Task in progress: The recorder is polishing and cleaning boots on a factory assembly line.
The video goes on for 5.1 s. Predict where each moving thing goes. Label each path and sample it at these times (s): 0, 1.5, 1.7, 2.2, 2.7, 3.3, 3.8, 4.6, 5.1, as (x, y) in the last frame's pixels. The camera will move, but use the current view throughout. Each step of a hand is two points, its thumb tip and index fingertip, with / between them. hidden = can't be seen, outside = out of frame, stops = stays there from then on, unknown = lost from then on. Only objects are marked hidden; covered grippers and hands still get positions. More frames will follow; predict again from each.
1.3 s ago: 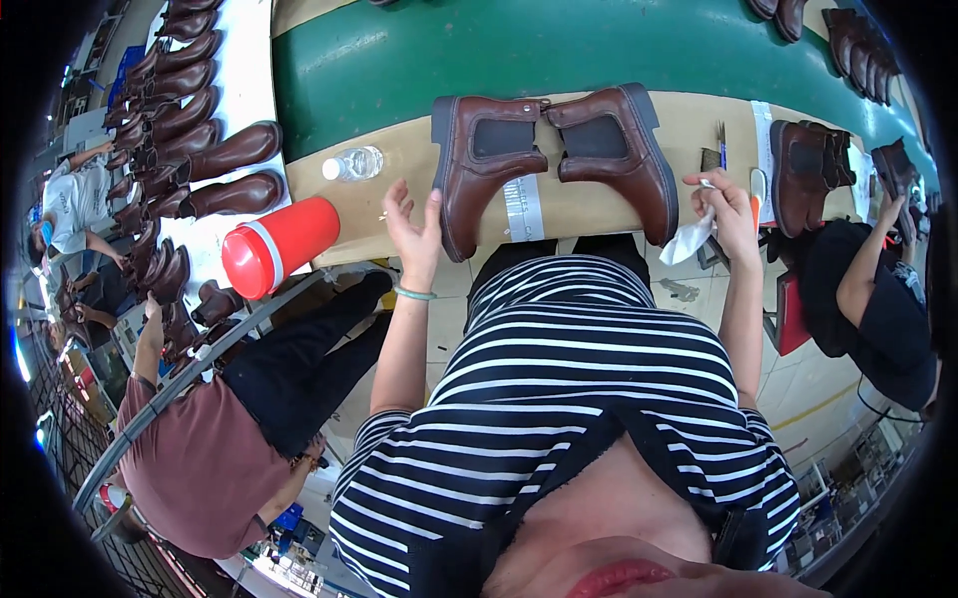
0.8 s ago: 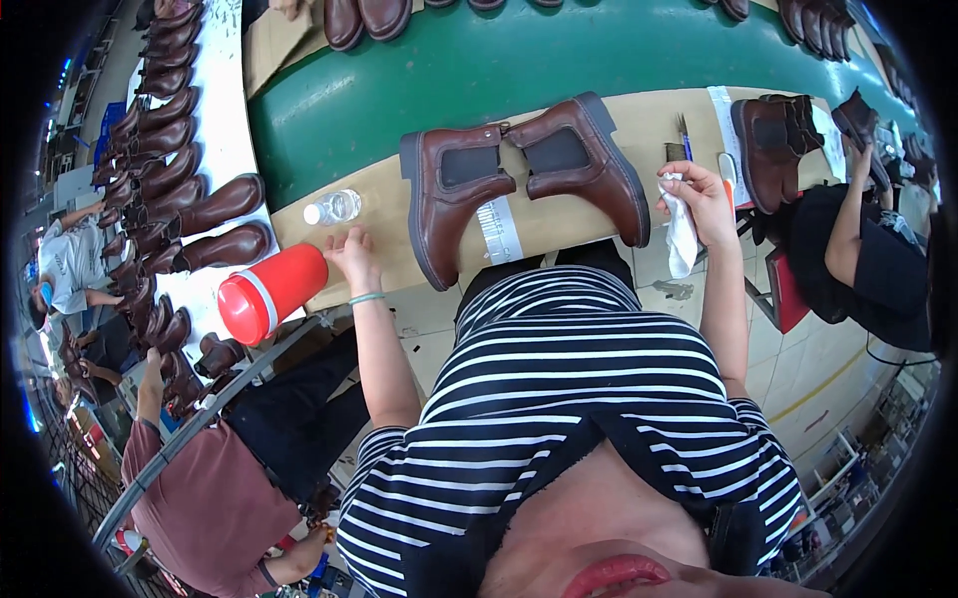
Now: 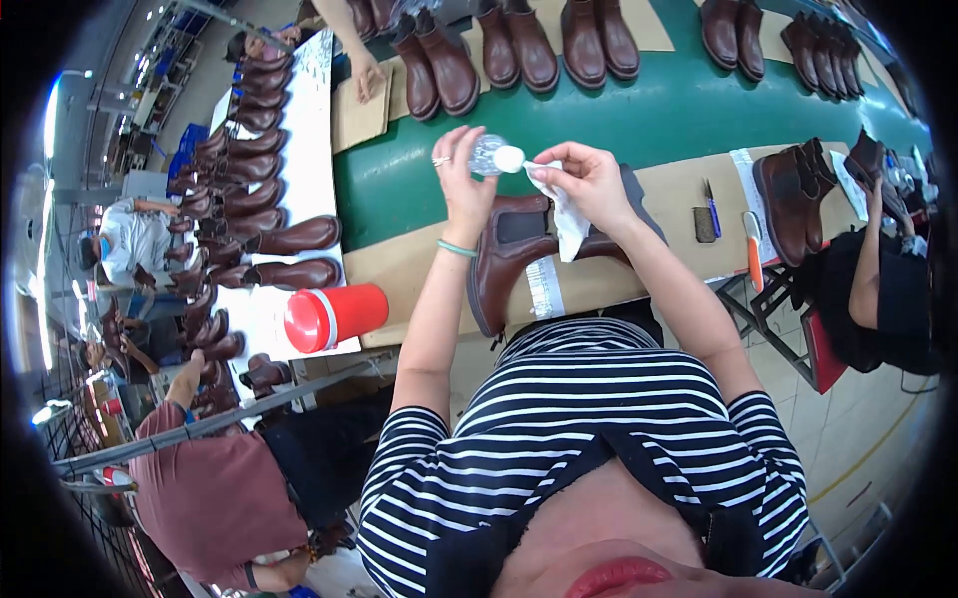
small clear plastic bottle with white cap: (493, 155) (412, 189) (391, 248) stops
white cloth: (566, 214) (696, 244) (703, 250) (658, 247) (662, 230) (647, 248) (676, 208) (583, 237) (564, 267)
brown leather Chelsea boot: (614, 232) (614, 232) (614, 232) (613, 225) (622, 218) (616, 217) (627, 225) (639, 229) (639, 229)
left hand: (493, 169)/(483, 133) (435, 193)/(410, 179) (407, 242)/(382, 237) (583, 236)/(570, 225) (580, 206)/(583, 217) (581, 208)/(586, 219) (581, 209)/(587, 220) (488, 298)/(462, 291) (468, 299)/(443, 280)
right hand: (542, 177)/(540, 164) (700, 192)/(695, 190) (683, 201)/(680, 200) (620, 215)/(624, 211) (606, 221)/(609, 218) (611, 216)/(614, 215) (619, 211)/(621, 210) (537, 220)/(540, 224) (531, 239)/(529, 248)

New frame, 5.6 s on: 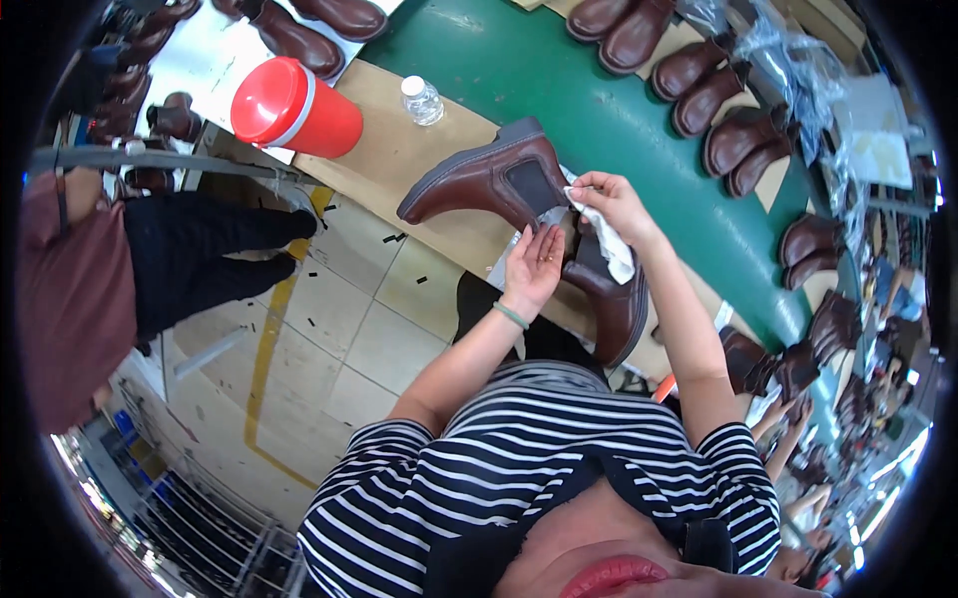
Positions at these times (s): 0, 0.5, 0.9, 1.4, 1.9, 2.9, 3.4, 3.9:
white cloth: (606, 239) (576, 201) (556, 191) (531, 158) (555, 203) (583, 215) (571, 238) (555, 250)
brown leather Chelsea boot: (497, 179) (479, 173) (478, 167) (480, 161) stops
left hand: (527, 228)/(546, 226) (509, 193)/(519, 166) (505, 192)/(516, 164) (507, 188)/(523, 162) (505, 187)/(528, 164) (508, 200)/(530, 174) (553, 221)/(550, 214) (556, 234)/(537, 205)
right hand: (571, 192)/(571, 192) (530, 166)/(533, 163) (518, 159)/(522, 154) (521, 158)/(524, 155) (521, 169)/(525, 164) (555, 178)/(553, 173) (570, 197)/(565, 183) (564, 249)/(554, 194)

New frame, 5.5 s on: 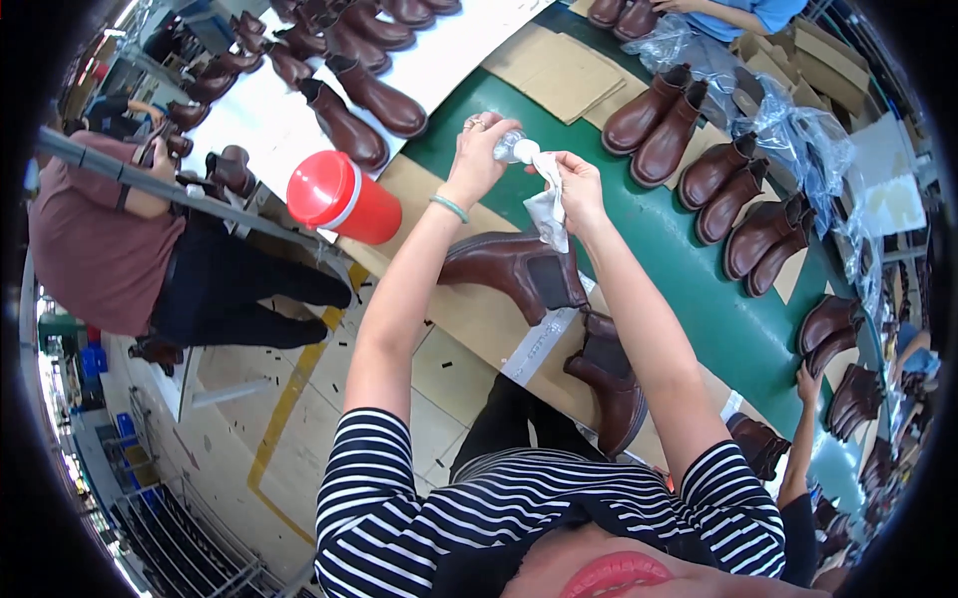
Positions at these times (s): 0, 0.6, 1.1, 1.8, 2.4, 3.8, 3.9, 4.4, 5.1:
small clear plastic bottle with white cap: (510, 148) (562, 97) (552, 103) (429, 192) stops
white cloth: (548, 205) (567, 161) (561, 164) (598, 316) (568, 281) (548, 288) (550, 296) (547, 296) (542, 294)
brown leather Chelsea boot: (518, 269) (518, 269) (518, 269) (518, 269) (518, 269) (499, 255) stops
left hand: (507, 157)/(517, 131) (545, 87)/(564, 77) (537, 94)/(549, 81) (448, 200)/(424, 182) (529, 305)/(553, 293) (504, 291)/(521, 267) stops
right hand: (543, 157)/(537, 154) (581, 120)/(576, 115) (577, 124)/(565, 116) (580, 286)/(574, 287) (546, 248)/(547, 248) (537, 257)/(541, 255) (538, 261)/(541, 260) (535, 263)/(536, 263) (529, 262)/(534, 263)

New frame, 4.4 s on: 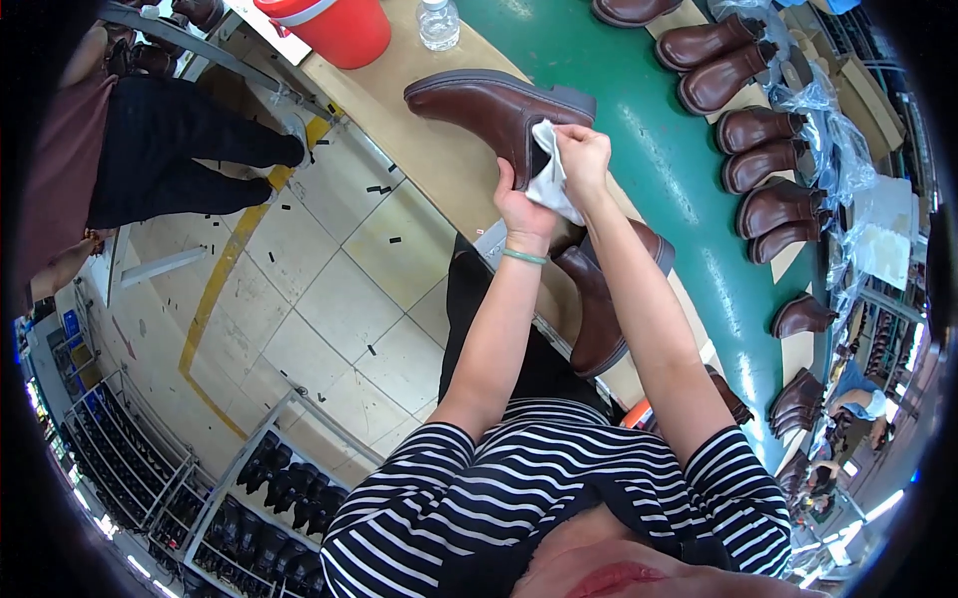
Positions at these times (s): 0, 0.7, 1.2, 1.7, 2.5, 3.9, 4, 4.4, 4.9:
white cloth: (549, 176) (544, 172) (540, 186) (537, 173) stops

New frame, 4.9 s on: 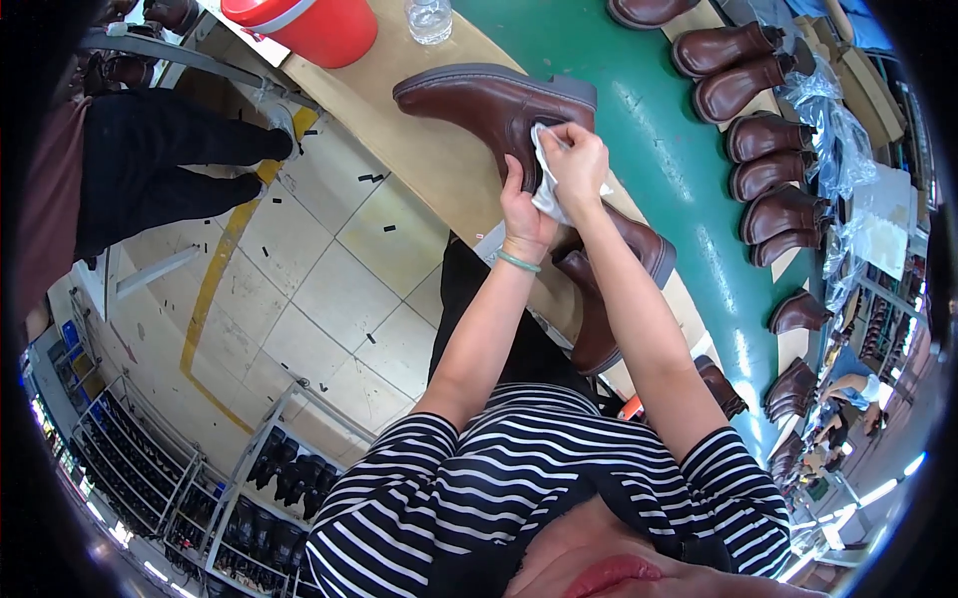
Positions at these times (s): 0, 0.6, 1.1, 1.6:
white cloth: (546, 179) (547, 183) (548, 178) (673, 238)
right hand: (544, 128)/(553, 133) (543, 129)/(551, 131) (544, 127)/(553, 127) (646, 207)/(641, 207)

